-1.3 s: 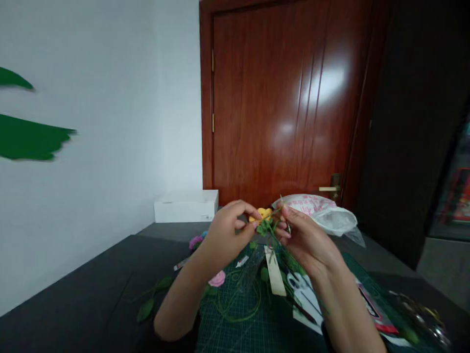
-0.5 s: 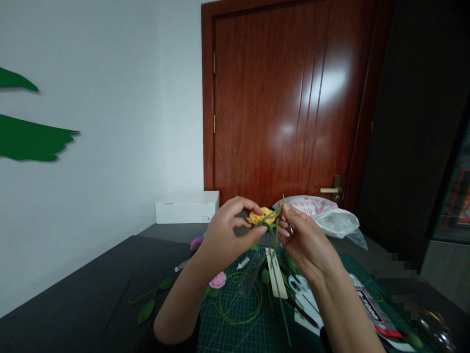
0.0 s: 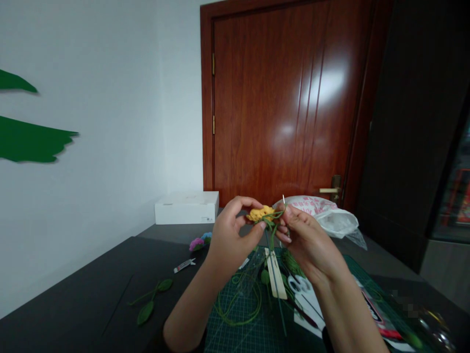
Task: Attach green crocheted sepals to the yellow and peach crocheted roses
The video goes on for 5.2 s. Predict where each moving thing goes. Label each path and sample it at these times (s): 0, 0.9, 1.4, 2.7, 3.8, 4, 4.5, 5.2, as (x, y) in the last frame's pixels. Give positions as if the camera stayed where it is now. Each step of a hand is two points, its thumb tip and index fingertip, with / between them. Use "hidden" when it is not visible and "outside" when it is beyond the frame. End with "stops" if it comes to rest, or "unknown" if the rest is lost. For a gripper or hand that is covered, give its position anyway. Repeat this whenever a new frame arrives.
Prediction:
yellow crocheted rose with green sepal and stem: (262, 216) (252, 219) (244, 257) (251, 278) (254, 288) (255, 289) (254, 286) (246, 302)
scissors with pale blue handles: (303, 293) (303, 293) hidden (318, 279) (281, 290) (274, 296) (279, 291) (280, 284)
left hand: (264, 224)/(261, 210) (252, 220)/(255, 214) (248, 258)/(249, 254) (253, 277)/(252, 273) (257, 284)/(259, 283) (258, 286)/(261, 285) (257, 282)/(261, 282) (263, 289)/(261, 293)
right hand: (281, 208)/(278, 215) (280, 214)/(284, 219) (277, 292)/(281, 294) (317, 289)/(307, 275) (267, 291)/(273, 282) (265, 297)/(269, 287) (262, 293)/(270, 283) (270, 277)/(269, 275)

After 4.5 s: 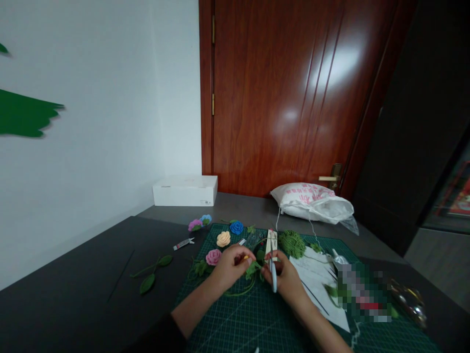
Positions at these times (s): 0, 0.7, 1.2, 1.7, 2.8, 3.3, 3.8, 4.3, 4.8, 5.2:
yellow crocheted rose with green sepal and stem: (250, 265) (241, 278) (236, 269) (237, 268) (240, 277) (241, 284) (234, 276) (235, 277) stops
scissors with pale blue handles: (273, 270) (274, 263) (267, 274) (266, 275) (274, 267) (277, 266) (272, 277) (266, 278) (270, 277) (285, 263)
left hand: (253, 261)/(256, 261) (258, 268)/(256, 271) (245, 252)/(245, 258) (246, 253)/(248, 254) (252, 255)/(250, 258) (259, 273)/(257, 270) (251, 251)/(247, 254) (252, 253)/(248, 255) (255, 260)/(251, 264) (255, 258)/(249, 262)
right hand: (257, 271)/(265, 262) (266, 257)/(265, 256) (262, 266)/(258, 277) (260, 265)/(255, 278) (257, 268)/(263, 257) (260, 262)/(266, 255) (267, 272)/(266, 265) (254, 284)/(256, 281) (257, 274)/(258, 278) (274, 259)/(275, 263)

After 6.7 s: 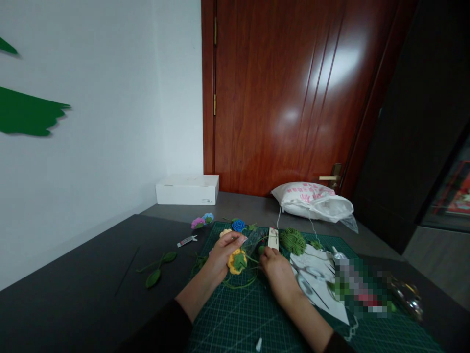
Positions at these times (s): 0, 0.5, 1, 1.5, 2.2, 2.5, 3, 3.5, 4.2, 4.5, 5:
yellow crocheted rose with green sepal and stem: (237, 261) (228, 252) (227, 251) (231, 255) (246, 232) (252, 199) (230, 182) (253, 192) (258, 189) stops
metal needle with green yarn: hidden (278, 255) (289, 237) (245, 247) (256, 224) (281, 195) (350, 193) (268, 189) (267, 189) (265, 190) (265, 196)
left hand: (246, 240)/(243, 240) (232, 232)/(230, 232) (231, 231)/(229, 231) (236, 234)/(234, 235) (252, 237)/(249, 223) (256, 205)/(251, 195) (235, 186)/(228, 178) (257, 198)/(256, 191) (262, 197)/(257, 184) (263, 194)/(258, 179) (261, 196)/(254, 180)
right hand: (264, 265)/(257, 270) (273, 255)/(269, 249) (287, 237)/(284, 236) (244, 244)/(245, 249) (252, 227)/(256, 234) (280, 192)/(283, 201) (338, 186)/(349, 199) (266, 198)/(267, 193) (265, 197)/(267, 203) stops

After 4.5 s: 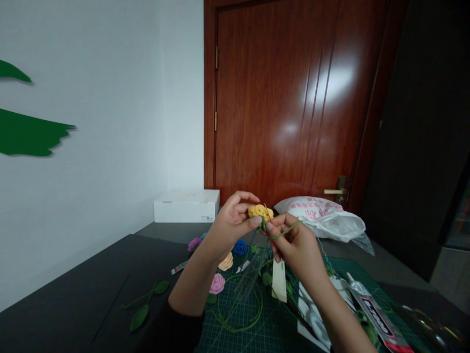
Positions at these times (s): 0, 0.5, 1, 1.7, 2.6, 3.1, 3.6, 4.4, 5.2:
metal needle with green yarn: (267, 215) (267, 222) (269, 220) (273, 214) (262, 220) (273, 221) (270, 224) stops
left hand: (265, 222)/(259, 203) (263, 225)/(255, 204) (269, 221)/(259, 203) (264, 212)/(249, 201) (256, 210)/(245, 205) (263, 214)/(264, 208) (256, 207)/(256, 204) (257, 206)/(252, 206) (260, 210)/(257, 208)
right hand: (265, 223)/(271, 231) (268, 226)/(272, 233) (272, 226)/(269, 227) (275, 223)/(277, 229) (264, 226)/(261, 227) (274, 224)/(270, 228) stops

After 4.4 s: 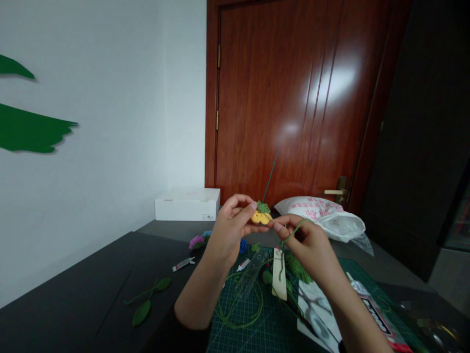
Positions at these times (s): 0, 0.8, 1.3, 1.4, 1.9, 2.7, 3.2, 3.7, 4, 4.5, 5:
yellow crocheted rose with green sepal and stem: (261, 215) (263, 214) (263, 212) (263, 212) (265, 214) (266, 211) (269, 212) (267, 209) (269, 209) (272, 210) (273, 211)
left hand: (260, 204)/(255, 205) (263, 209)/(261, 207) (264, 208)/(260, 206) (264, 208)/(260, 206) (264, 210)/(262, 207) (262, 209)/(260, 206) (265, 213)/(263, 211) (263, 210)/(260, 207) (266, 212)/(262, 209) stops
right hand: (274, 224)/(269, 228) (276, 225)/(269, 228) (275, 226)/(269, 225) (275, 227)/(269, 226) (274, 222)/(267, 228) (272, 221)/(267, 229) (271, 222)/(268, 236) (271, 223)/(263, 227) (272, 221)/(266, 230) (275, 221)/(272, 233) (276, 223)/(275, 236)

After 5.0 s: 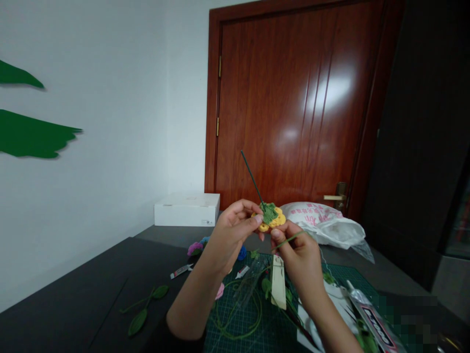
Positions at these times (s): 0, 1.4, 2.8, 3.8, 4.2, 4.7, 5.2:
yellow crocheted rose with green sepal and stem: (270, 218) (267, 226) (261, 230) (270, 224) (272, 225) (267, 235) (264, 243)
metal needle with green yarn: (272, 230) (294, 230) (291, 223) (287, 224) (291, 224) (288, 226) (285, 228)
left hand: (266, 218)/(261, 216) (267, 232)/(267, 226) (262, 226)/(259, 223) (271, 236)/(271, 227) (267, 229)/(266, 228) (266, 225)/(260, 224) (267, 229)/(260, 229)
right hand: (273, 229)/(272, 243) (302, 223)/(296, 232) (278, 222)/(277, 230) (279, 219)/(277, 236) (278, 220)/(283, 240) (271, 229)/(276, 244) (262, 239)/(265, 246)

